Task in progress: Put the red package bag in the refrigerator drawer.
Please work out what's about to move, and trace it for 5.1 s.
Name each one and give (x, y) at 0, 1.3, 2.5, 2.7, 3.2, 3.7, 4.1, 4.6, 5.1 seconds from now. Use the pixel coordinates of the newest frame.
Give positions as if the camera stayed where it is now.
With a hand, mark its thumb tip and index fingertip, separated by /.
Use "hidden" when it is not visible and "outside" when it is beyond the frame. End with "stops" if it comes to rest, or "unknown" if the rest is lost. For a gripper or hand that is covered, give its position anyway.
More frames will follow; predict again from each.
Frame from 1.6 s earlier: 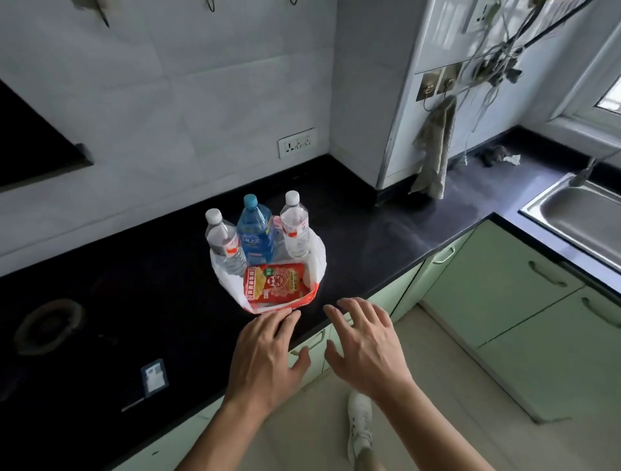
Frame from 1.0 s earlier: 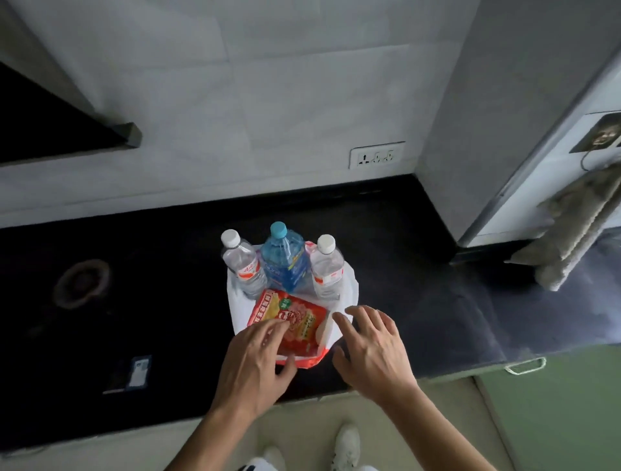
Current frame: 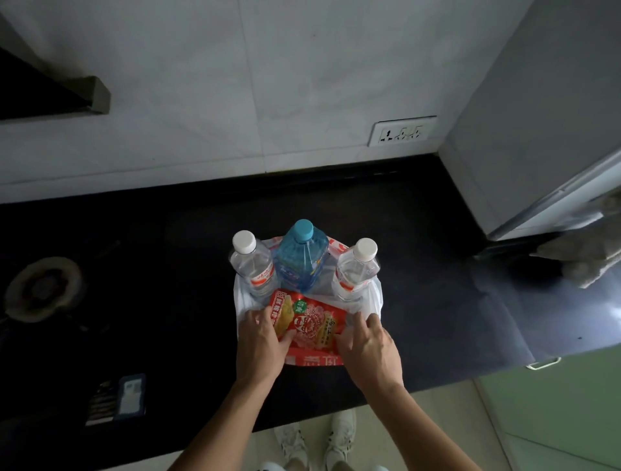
red food packet: (307, 322) (284, 320) (279, 364) (257, 378) outside outside hidden hidden hidden
egg: hidden (370, 330) (361, 338) (334, 345) (270, 409) outside outside hidden hidden
left hand: (297, 333)/(273, 312) (238, 311)/(262, 297) (280, 359)/(269, 344) (261, 371)/(246, 356) outside outside unknown
right hand: (346, 350)/(352, 345) (349, 337)/(359, 326) (336, 350)/(348, 349) (309, 357)/(321, 355) (253, 445)/(265, 430) outside outside unknown

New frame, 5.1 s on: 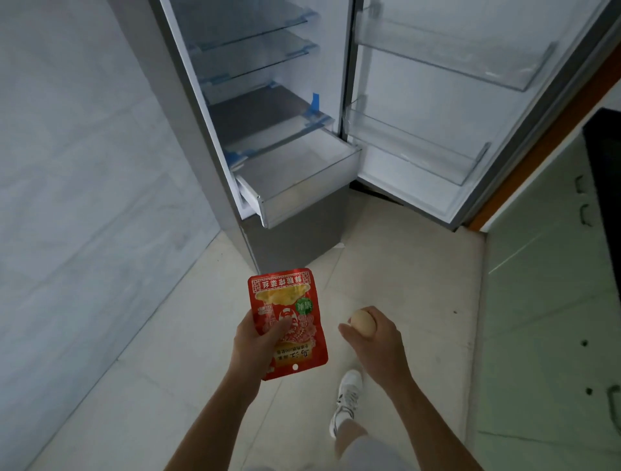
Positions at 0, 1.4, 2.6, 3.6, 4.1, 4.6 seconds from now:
red food packet: (288, 322) (292, 145) (260, 152) (257, 158) (257, 160) (255, 146)
egg: (363, 322) (337, 125) (307, 157) (308, 177) (307, 175) (306, 163)
left hand: (291, 317)/(280, 309) (293, 134)/(286, 138) (260, 143)/(252, 144) (257, 152)/(250, 152) (256, 153)/(250, 154) (255, 140)/(250, 141)
right hand: (340, 326)/(353, 325) (323, 132)/(329, 132) (303, 163)/(307, 159) (305, 182)/(308, 175) (304, 180)/(305, 170) (304, 148)/(302, 137)

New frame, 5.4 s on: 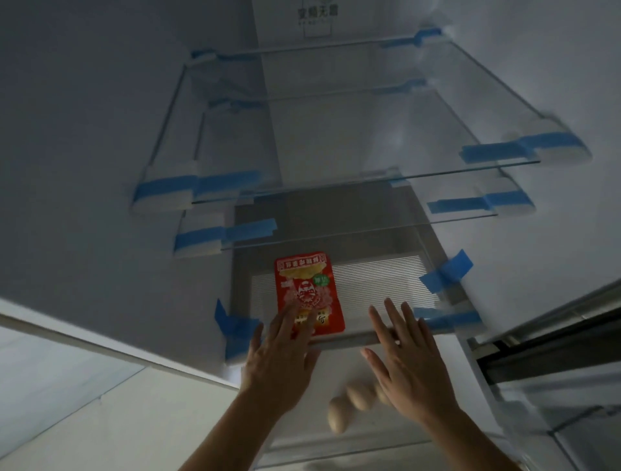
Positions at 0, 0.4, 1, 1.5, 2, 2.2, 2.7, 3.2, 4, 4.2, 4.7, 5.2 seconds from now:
red food packet: (309, 294) (336, 253) stops
clear plastic refrigerator drawer: (354, 403) (354, 403) (354, 403) (354, 403) (363, 414) (362, 413) (353, 380) (349, 349) (346, 331) (343, 333) (352, 358) (352, 358)
left hand: (320, 346)/(316, 304) (347, 295)/(340, 263) (344, 349)/(328, 309) outside/(307, 449) outside/(311, 446) outside/(311, 444) (300, 438)/(300, 384) (294, 387)/(289, 339) (291, 359)/(287, 319) (291, 362)/(287, 320) (319, 395)/(304, 337) (367, 469)/(349, 377)
right hand: (366, 348)/(377, 310) (363, 349)/(377, 310) (370, 349)/(380, 311) outside/(391, 419) outside/(390, 421) outside/(391, 420) (367, 421)/(383, 363) (373, 374)/(384, 319) (368, 345)/(381, 303) (369, 345)/(382, 303) (371, 374)/(381, 318) (402, 438)/(422, 366)

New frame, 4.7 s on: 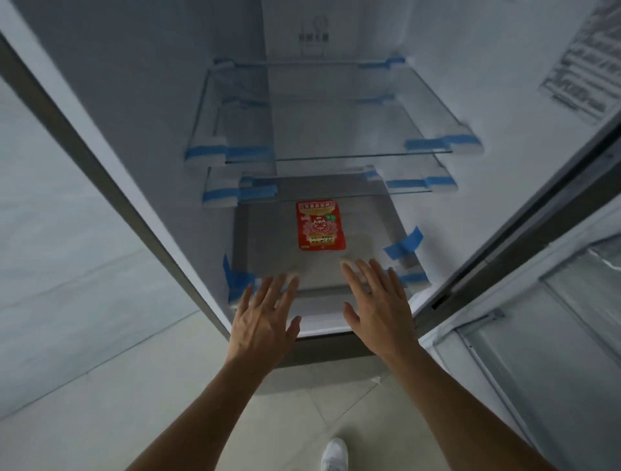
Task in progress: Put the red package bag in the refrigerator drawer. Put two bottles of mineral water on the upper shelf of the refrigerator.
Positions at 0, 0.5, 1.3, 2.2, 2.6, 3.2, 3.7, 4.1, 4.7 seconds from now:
left hand: (302, 320)/(293, 277) (333, 338)/(324, 283) (481, 396)/(507, 358) unknown
right hand: (342, 308)/(350, 267) (357, 324)/(372, 279) (502, 427)/(555, 406) unknown

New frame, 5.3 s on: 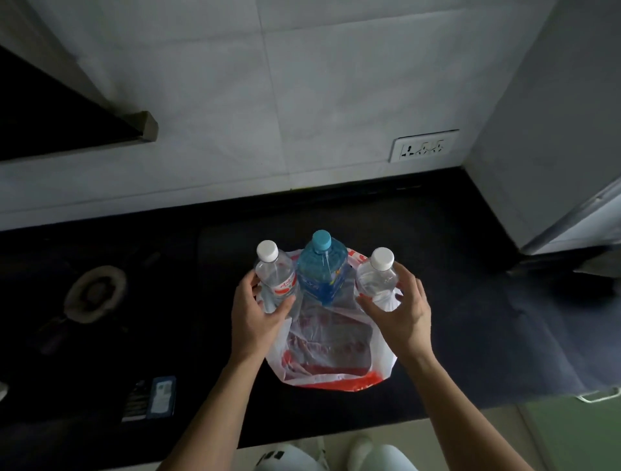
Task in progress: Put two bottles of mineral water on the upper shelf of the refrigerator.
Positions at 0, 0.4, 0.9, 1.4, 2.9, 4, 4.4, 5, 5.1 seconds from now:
clear water bottle with white cap and red label: (276, 277) (277, 275) (261, 275) (274, 274) hidden hidden hidden hidden hidden
clear water bottle with white cap and red label: (376, 280) (376, 279) (378, 269) (378, 276) outside hidden hidden hidden hidden
left hand: (295, 301)/(260, 271) (302, 289)/(275, 263) (290, 292)/(269, 268) (305, 295)/(281, 263) unknown
right hand: (359, 302)/(392, 266) (345, 294)/(380, 268) (346, 283)/(376, 258) (332, 303)/(374, 258) outside unknown

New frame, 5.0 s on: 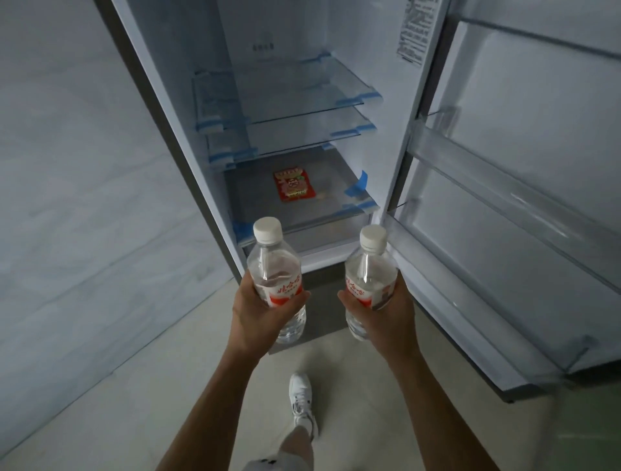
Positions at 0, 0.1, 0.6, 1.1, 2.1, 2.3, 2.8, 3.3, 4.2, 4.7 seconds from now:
clear water bottle with white cap and red label: (278, 281) (272, 256) (259, 141) (241, 77) (238, 44) (236, 39) (233, 44) (224, 34) stops
clear water bottle with white cap and red label: (369, 283) (357, 257) (325, 147) (312, 77) (284, 30) (282, 28) (273, 34) (258, 25) stops
left hand: (309, 291)/(282, 267) (302, 265)/(277, 245) (282, 160)/(268, 143) (268, 89)/(247, 78) (259, 53)/(224, 38) (257, 57)/(230, 30) (257, 83)/(229, 66) (248, 68)/(229, 65) (261, 88)/(238, 58) (278, 146)/(272, 121)
right hand: (338, 296)/(369, 267) (331, 273)/(360, 246) (307, 170)/(337, 150) (293, 98)/(316, 80) (267, 50)/(283, 34) (266, 60)/(283, 32) (270, 87)/(283, 72) (259, 77)/(272, 66) (274, 77)/(282, 61) (296, 135)/(304, 118)

